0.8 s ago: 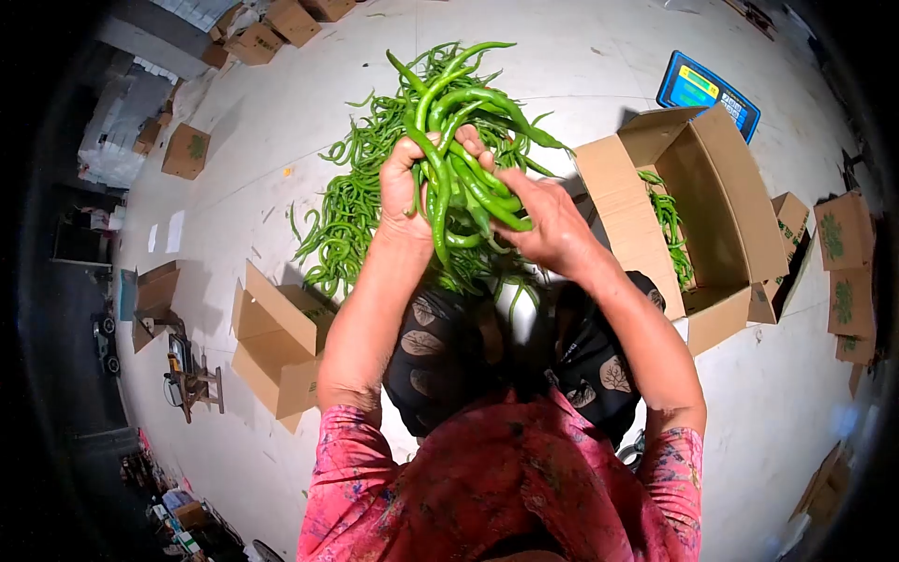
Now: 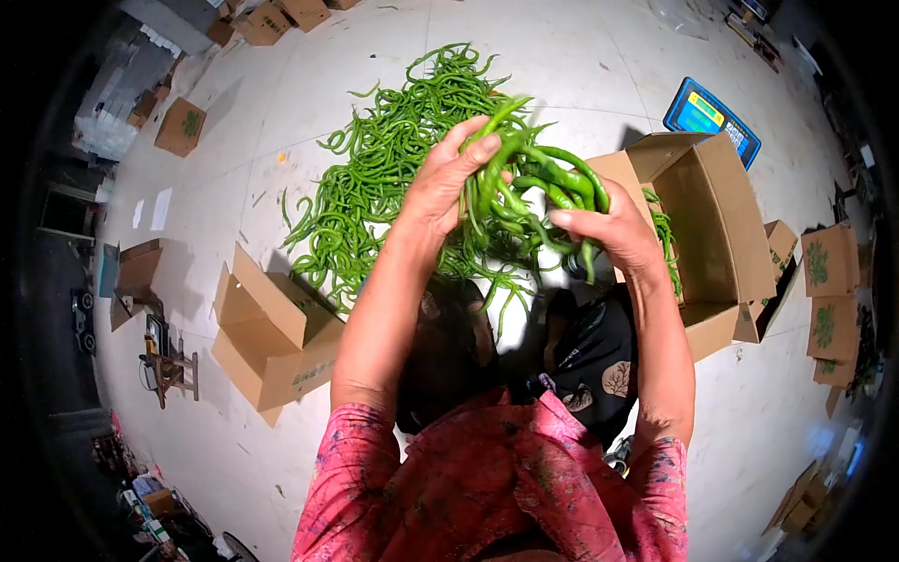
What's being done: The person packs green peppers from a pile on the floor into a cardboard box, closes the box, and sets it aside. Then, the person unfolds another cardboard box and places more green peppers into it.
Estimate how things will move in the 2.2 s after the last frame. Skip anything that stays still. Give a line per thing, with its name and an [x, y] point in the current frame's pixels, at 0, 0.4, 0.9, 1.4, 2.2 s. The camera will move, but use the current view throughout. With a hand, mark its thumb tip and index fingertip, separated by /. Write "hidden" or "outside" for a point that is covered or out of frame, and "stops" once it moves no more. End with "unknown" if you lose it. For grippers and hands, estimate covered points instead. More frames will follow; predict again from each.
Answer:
bunch of long green peppers: [487, 166] [465, 165] [475, 153] [489, 156] [529, 139]
bunch of long green peppers: [559, 191] [593, 178] [608, 163] [672, 246] [669, 243]
left hand: [492, 136]/[494, 121] [465, 134]/[465, 115] [466, 131]/[470, 106] [478, 134]/[492, 104] [515, 145]/[515, 122]
right hand: [558, 210]/[546, 178] [629, 163]/[589, 164] [598, 183]/[597, 164] [677, 226]/[694, 198] [531, 187]/[530, 157]

